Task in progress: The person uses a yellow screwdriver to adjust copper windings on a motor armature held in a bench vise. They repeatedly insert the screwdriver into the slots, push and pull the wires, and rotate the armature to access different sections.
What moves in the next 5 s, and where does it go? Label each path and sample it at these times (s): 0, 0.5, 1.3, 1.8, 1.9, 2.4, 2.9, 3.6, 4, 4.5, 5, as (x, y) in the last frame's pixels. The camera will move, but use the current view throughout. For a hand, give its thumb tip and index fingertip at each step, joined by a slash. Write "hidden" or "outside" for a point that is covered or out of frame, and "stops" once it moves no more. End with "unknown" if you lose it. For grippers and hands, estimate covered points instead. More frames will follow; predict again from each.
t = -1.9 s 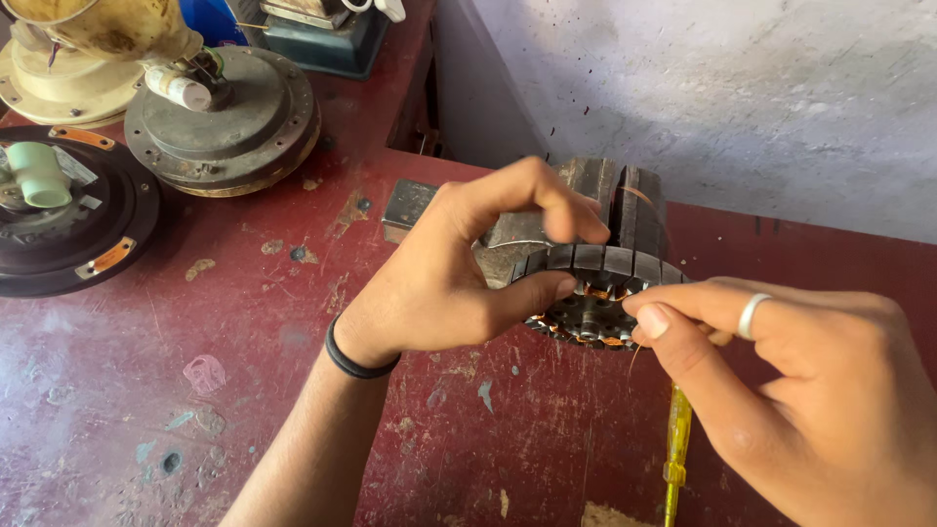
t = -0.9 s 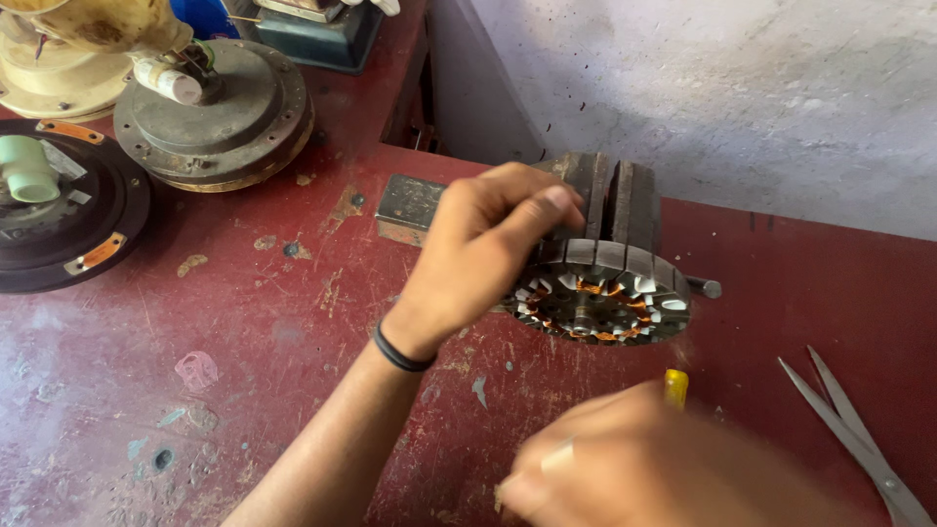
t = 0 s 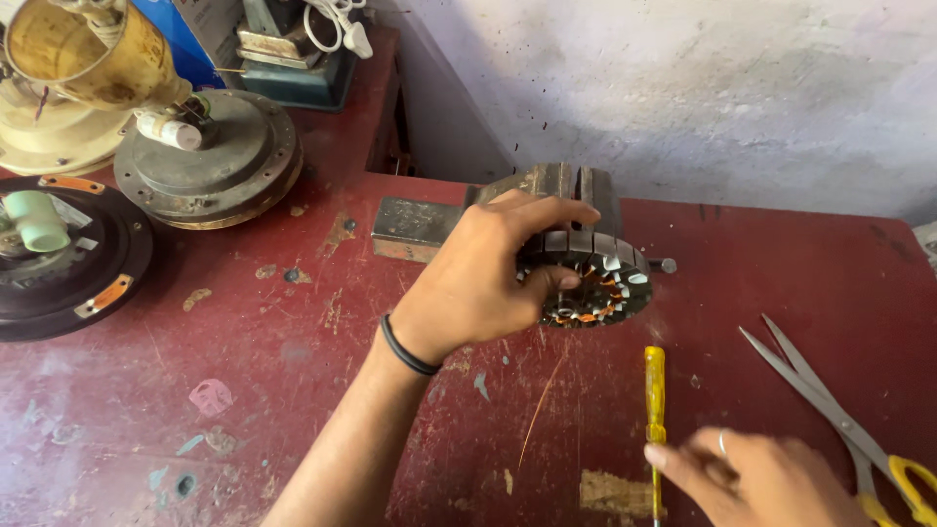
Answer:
yellow screwdriver: (656, 432) (660, 419) (725, 317) (717, 269) (718, 261) (697, 222) (743, 220) (701, 232) (673, 216) (684, 221) (662, 320)
round motor armature with copper windings: (583, 281) (577, 284) (569, 279) (556, 273) (557, 273) (555, 269) (570, 273) (578, 272) stops
left hand: (576, 283)/(596, 217) (555, 292)/(575, 210) (560, 289)/(569, 214) (564, 288)/(566, 217) (563, 288)/(567, 218) (565, 282)/(565, 216) (557, 298)/(564, 210) (480, 209)/(487, 192) (469, 231)/(485, 205) (506, 311)/(515, 293) outside
right hand: (659, 460)/(689, 476) (678, 502)/(687, 504) (626, 281)/(625, 265) (606, 270)/(604, 258) (604, 268)/(603, 257) (592, 245)/(591, 245) (700, 252)/(686, 259) (672, 280)/(675, 309) (648, 263)/(656, 282) (657, 268)/(667, 278) (642, 340)/(659, 357)

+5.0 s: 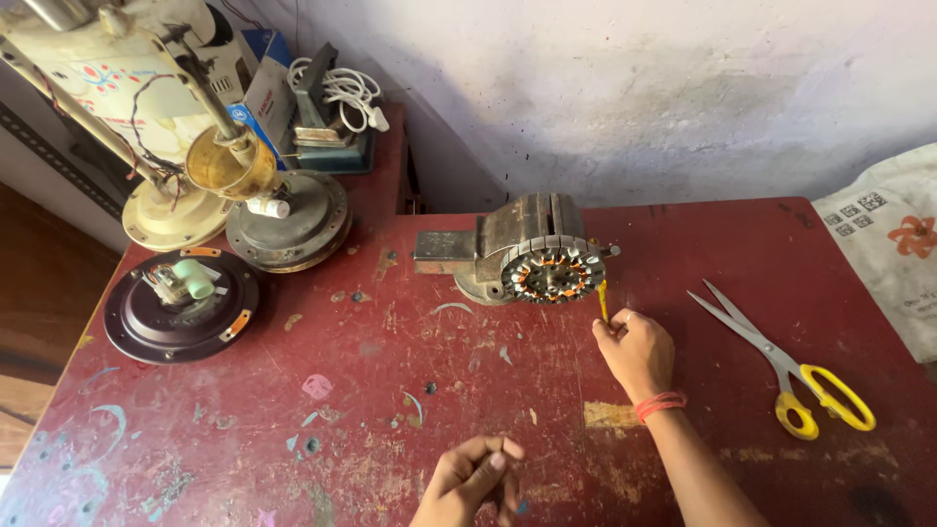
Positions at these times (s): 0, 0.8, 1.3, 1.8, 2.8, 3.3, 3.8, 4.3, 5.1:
thin copper wire: hidden hidden (543, 370) (534, 404) (570, 381) (570, 386) (568, 390) (541, 357) (541, 339)
left hand: (503, 453)/(520, 457) (488, 453)/(516, 447) (526, 381)/(541, 379) outside (559, 436)/(574, 430) (505, 313)/(525, 317) (551, 449)/(565, 444) (548, 488)/(581, 472) (583, 496)/(613, 466)
right hand: (597, 322)/(611, 332) (540, 363)/(531, 360) (558, 395)/(543, 385) (531, 299)/(525, 298) (571, 306)/(554, 313) (540, 447)/(541, 457) (560, 311)/(546, 316) (553, 374)/(539, 360) (544, 296)/(536, 297)

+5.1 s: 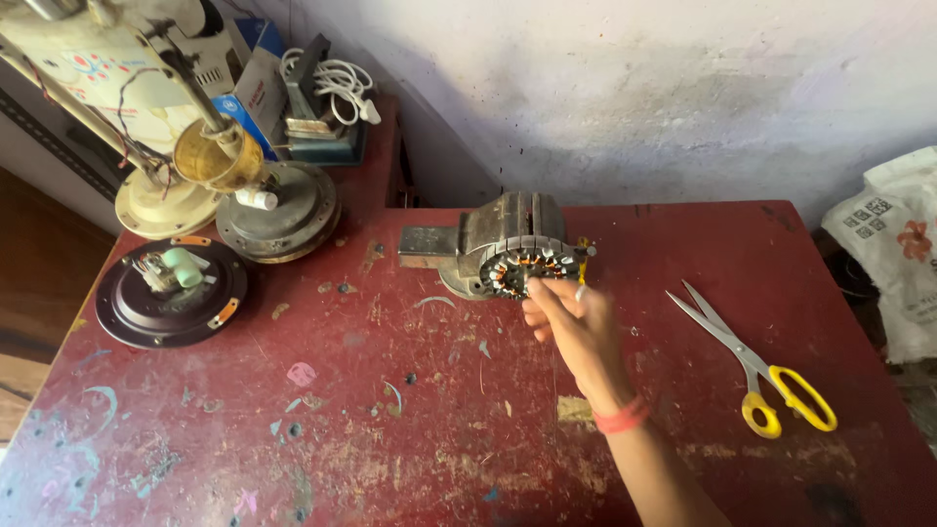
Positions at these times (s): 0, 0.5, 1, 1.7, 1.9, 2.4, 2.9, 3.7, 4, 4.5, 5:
thin copper wire: (533, 329) (531, 348) (527, 325) (499, 413) (494, 427) (494, 429) (530, 325) (557, 384) (534, 328) (547, 325) (496, 401)
left hand: (559, 491)/(592, 464) (510, 309)/(539, 267) (525, 269)/(517, 263) (517, 263)/(503, 275) (522, 263)/(511, 279) (536, 288)/(547, 303) (532, 340)/(546, 337) (547, 490)/(583, 483) (489, 369)/(522, 342) (523, 272)/(529, 268) (507, 255)/(509, 259)
right hand: (537, 288)/(529, 287) (522, 315)/(513, 316) (539, 270)/(538, 263) (522, 233)/(521, 231) (525, 229)/(524, 233) (528, 231)/(530, 235) (533, 233)/(545, 242) (548, 278)/(546, 284) (530, 297)/(526, 296) (538, 279)/(535, 272) (526, 228)/(529, 226)

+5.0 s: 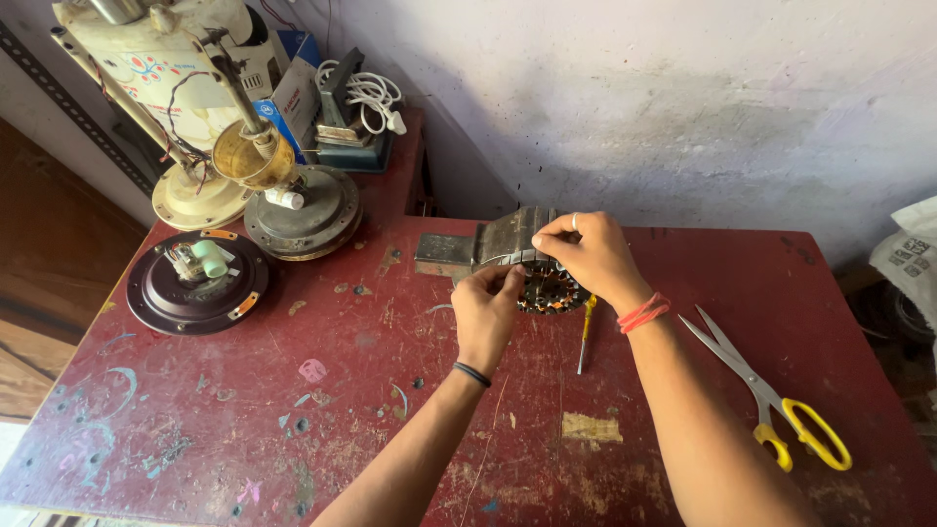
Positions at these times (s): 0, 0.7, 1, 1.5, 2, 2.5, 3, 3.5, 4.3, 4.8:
thin copper wire: (498, 410) (494, 438) (540, 315) (541, 334) (539, 349) (483, 288) (432, 282) (524, 293) (550, 388) (556, 393)
left hand: (518, 266)/(519, 269) (535, 286)/(535, 294) (540, 315)/(550, 318) (536, 350)/(548, 347) (514, 394)/(537, 390) (445, 293)/(460, 282) (277, 252)/(292, 269) (465, 261)/(481, 269) (554, 266)/(561, 247) (542, 295)/(560, 284)
right hand: (538, 240)/(541, 238) (532, 242)/(535, 247) (536, 245)/(543, 250) (552, 246)/(548, 229) (539, 276)/(547, 229) (537, 273)/(549, 245) (578, 283)/(597, 275) (551, 311)/(547, 318) (539, 342)/(538, 348) (539, 345)/(542, 360)

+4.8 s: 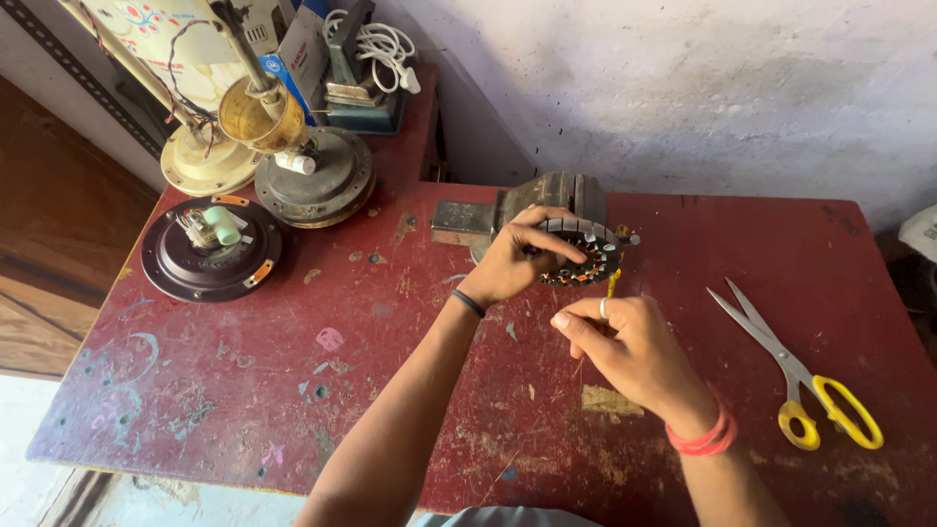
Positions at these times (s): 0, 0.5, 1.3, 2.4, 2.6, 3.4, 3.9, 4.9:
thin copper wire: (577, 369) (598, 211) (560, 300) (558, 331) (552, 310) (560, 239) (554, 238) (558, 276)
left hand: (562, 267)/(582, 256) (567, 268)/(577, 255) (554, 260)/(569, 250) (560, 266)/(569, 251) (561, 257)/(559, 243) (558, 253)/(555, 245) (555, 255)/(552, 243) (561, 284)/(561, 277)
right hand: (560, 319)/(563, 335) (616, 156)/(609, 179) (545, 264)/(557, 272) (565, 279)/(560, 279) (578, 228)/(578, 225) (576, 211)/(573, 217) (560, 210)/(556, 217) (554, 211)/(558, 218)

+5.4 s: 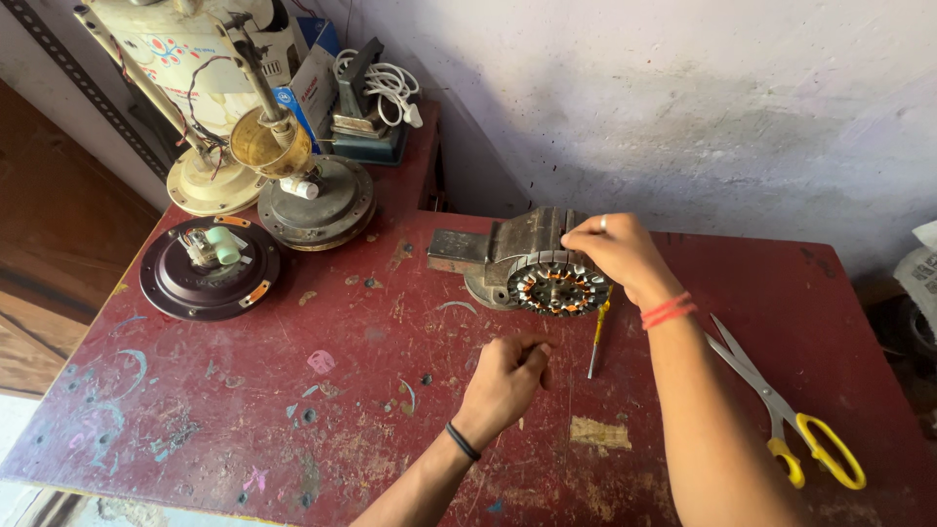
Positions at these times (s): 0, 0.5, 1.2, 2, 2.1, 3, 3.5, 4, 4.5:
thin copper wire: (550, 334) (556, 348) (569, 315) (576, 332) (576, 319) (571, 308) (568, 318) (533, 380) (550, 337)
left hand: (538, 350)/(552, 347) (539, 375)/(560, 368) (571, 337)/(576, 324) (552, 284)/(557, 251) (553, 280)/(558, 253) (554, 280)/(559, 255) (564, 282)/(556, 259) (567, 284)/(555, 263) (558, 276)/(561, 240)
right hand: (569, 243)/(568, 243) (568, 276)/(576, 229) (562, 283)/(572, 227) (594, 278)/(609, 264) (583, 299)/(596, 291) (574, 286)/(574, 299) (573, 292)/(569, 306) (500, 428)/(499, 434) (553, 345)/(549, 345)

